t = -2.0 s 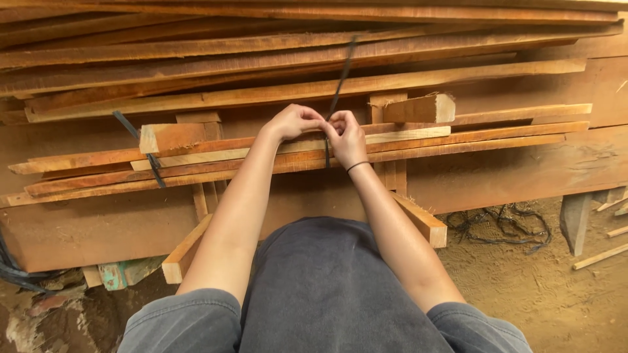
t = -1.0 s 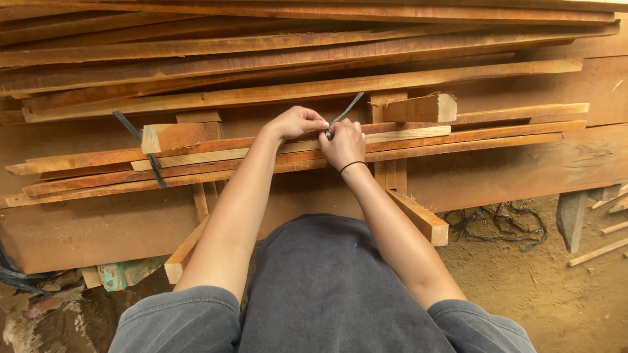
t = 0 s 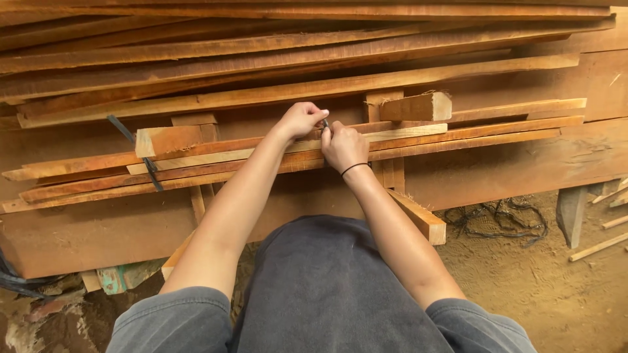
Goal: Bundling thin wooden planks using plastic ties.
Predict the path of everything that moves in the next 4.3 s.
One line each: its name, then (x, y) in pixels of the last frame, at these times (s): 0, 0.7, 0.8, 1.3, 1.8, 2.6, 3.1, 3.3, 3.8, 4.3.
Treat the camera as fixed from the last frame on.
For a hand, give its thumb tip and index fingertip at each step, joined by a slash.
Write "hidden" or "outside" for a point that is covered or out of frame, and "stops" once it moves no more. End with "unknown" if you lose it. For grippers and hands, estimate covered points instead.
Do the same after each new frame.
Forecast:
tied bundle of thin wooden planks: (302, 152) (302, 152) (302, 152) (297, 169) (293, 186) (294, 201) (282, 182) (274, 164) (279, 164) (286, 166)
black plastic tie: (325, 125) (323, 140) (323, 140) (323, 160) (324, 191) (331, 210) (328, 210) hidden hidden hidden
left hand: (326, 118)/(323, 120) (306, 105)/(302, 108) (289, 115)/(287, 124) (272, 146)/(267, 150) (276, 175)/(273, 178) (268, 220)/(273, 217) (248, 185)/(256, 192) (238, 173)/(247, 172) (233, 172)/(253, 163) (246, 166)/(271, 171)
right hand: (326, 131)/(334, 138) (332, 121)/(333, 135) (332, 105)/(335, 122) (309, 137)/(329, 145) (323, 154)/(336, 150) (290, 196)/(316, 183) (293, 209)/(307, 162) (293, 197)/(301, 148) (303, 188)/(301, 143) (301, 185)/(298, 144)

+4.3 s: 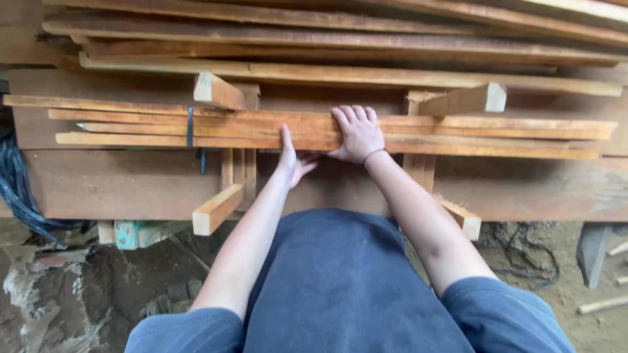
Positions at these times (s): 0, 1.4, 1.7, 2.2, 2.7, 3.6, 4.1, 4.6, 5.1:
tied bundle of thin wooden planks: (316, 131) (321, 145) (317, 163) (315, 166) (304, 171) (320, 137) (321, 137) (313, 134) (308, 133)
black plastic tie: hidden (348, 144) (348, 158) (349, 163) (342, 165) (342, 127) (346, 126) (353, 119) (347, 120)
left hand: (282, 118)/(299, 137) (300, 125)/(296, 129) (302, 142)/(295, 154) (283, 144)/(297, 162) (275, 146)/(280, 171) (276, 124)/(287, 138) (247, 143)/(275, 146) (236, 141)/(264, 131) (233, 130)/(259, 121)
right hand: (329, 150)/(333, 107) (360, 118)/(370, 128) (355, 142)/(365, 154) (333, 137)/(346, 146) (325, 179)/(335, 154) (338, 160)/(339, 109) (335, 137)/(342, 106) (362, 84)/(381, 112) (344, 103)/(367, 120)

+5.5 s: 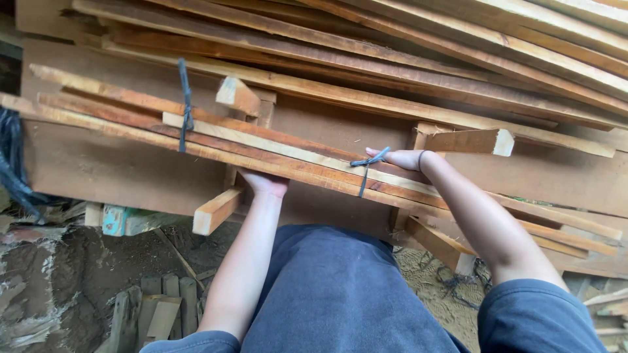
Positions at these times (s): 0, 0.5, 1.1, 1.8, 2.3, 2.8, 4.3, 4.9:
tied bundle of thin wooden planks: (314, 165) (286, 186) (461, 213) outside outside outside (615, 170) outside
black plastic tie: (367, 164) (350, 279) (618, 319) outside outside outside outside outside
left hand: (224, 152)/(254, 138) (188, 158)/(224, 135) (308, 117)/(314, 97) outside/(593, 79) outside/(586, 100) outside/(591, 66) (585, 120)/(577, 100) (548, 82)/(547, 70)
right hand: (374, 148)/(379, 166) (409, 146)/(404, 156) (489, 180)/(466, 186) (602, 213)/(569, 197) (560, 215)/(532, 203) (563, 183)/(532, 173) (531, 193)/(565, 195) (530, 164)/(579, 154)

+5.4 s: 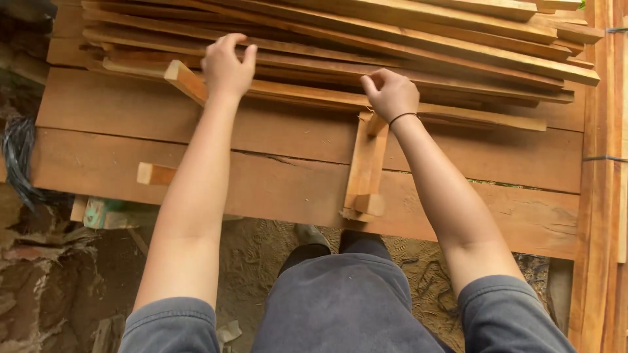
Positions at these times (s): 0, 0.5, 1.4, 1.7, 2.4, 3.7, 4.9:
short thin golden wooden plank: (392, 10) (392, 10) (392, 10) (340, 3) outside (252, 13) (233, 32)
long brown wooden plank: hidden hidden hidden hidden outside (258, 6) (238, 1)
left hand: (254, 48)/(246, 39) (174, 90)/(171, 96) (151, 87)/(157, 97) (155, 86)/(159, 97) (207, 50)/(190, 26) (220, 36)/(219, 10) (203, 50)/(173, 7)
right hand: (368, 79)/(375, 82) (346, 63)/(356, 69) (344, 61)/(352, 72) (328, 64)/(343, 64) (284, 23)/outside (286, 26)/outside (235, 28)/outside

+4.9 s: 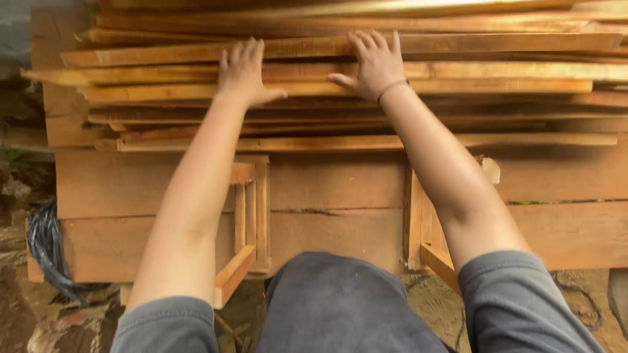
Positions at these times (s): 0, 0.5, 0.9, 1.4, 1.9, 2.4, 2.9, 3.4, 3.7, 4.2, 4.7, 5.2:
short thin golden wooden plank: (334, 89) (336, 94) (337, 146) (347, 188) (345, 169) (330, 178) (332, 179) (332, 187) (328, 193) (328, 198) (330, 201) (329, 211)
left hand: (284, 90)/(257, 36) (280, 98)/(287, 87) (278, 160)/(274, 141) (320, 200)/(320, 184) (320, 180)/(316, 167) (320, 186)/(313, 173) (317, 186)/(312, 173) (316, 192)/(311, 173) (310, 198)/(308, 183) (308, 199)/(307, 189) (302, 206)/(303, 192) (304, 217)/(299, 203)
right hand: (328, 75)/(351, 25) (370, 99)/(370, 83) (370, 152)/(379, 133) (364, 194)/(372, 177) (362, 179)/(374, 163) (353, 189)/(369, 168) (353, 188)/(368, 179) (354, 194)/(364, 183) (353, 201)/(366, 187) (351, 201)/(360, 189) (354, 209)/(363, 194) (350, 217)/(357, 202)

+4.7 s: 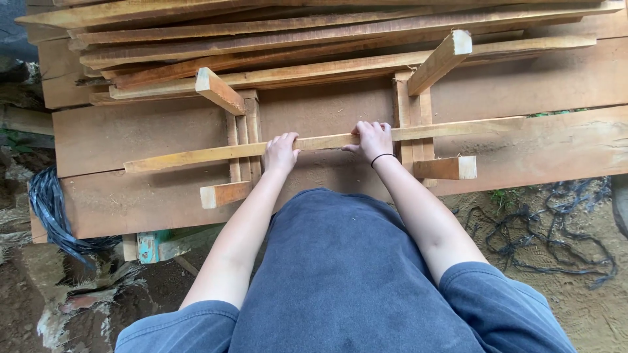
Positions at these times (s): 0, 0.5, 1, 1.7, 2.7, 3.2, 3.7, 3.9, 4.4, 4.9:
short thin golden wooden plank: (324, 142) (323, 151) (324, 154) (323, 165) (324, 165) stops
long pale wooden plank: (345, 68) (345, 68) (345, 68) (345, 68) (345, 68) (345, 68) (345, 68) (345, 68) (339, 48) (327, 24)
left hand: (298, 152)/(297, 137) (300, 160)/(294, 150) (301, 160)/(298, 151) (299, 174)/(291, 164) (304, 175)/(298, 160) (311, 168)/(301, 164) (308, 133)/(303, 129) (306, 102)/(302, 88) (286, 80)/(286, 65) (273, 55)/(271, 29)
right hand: (347, 149)/(355, 133) (343, 155)/(350, 141) (341, 155)/(349, 145) (347, 172)/(357, 157) (341, 168)/(349, 154) (337, 167)/(347, 156) (352, 110)/(359, 106) (354, 77)/(362, 61) (368, 70)/(369, 51) (384, 43)/(383, 23)

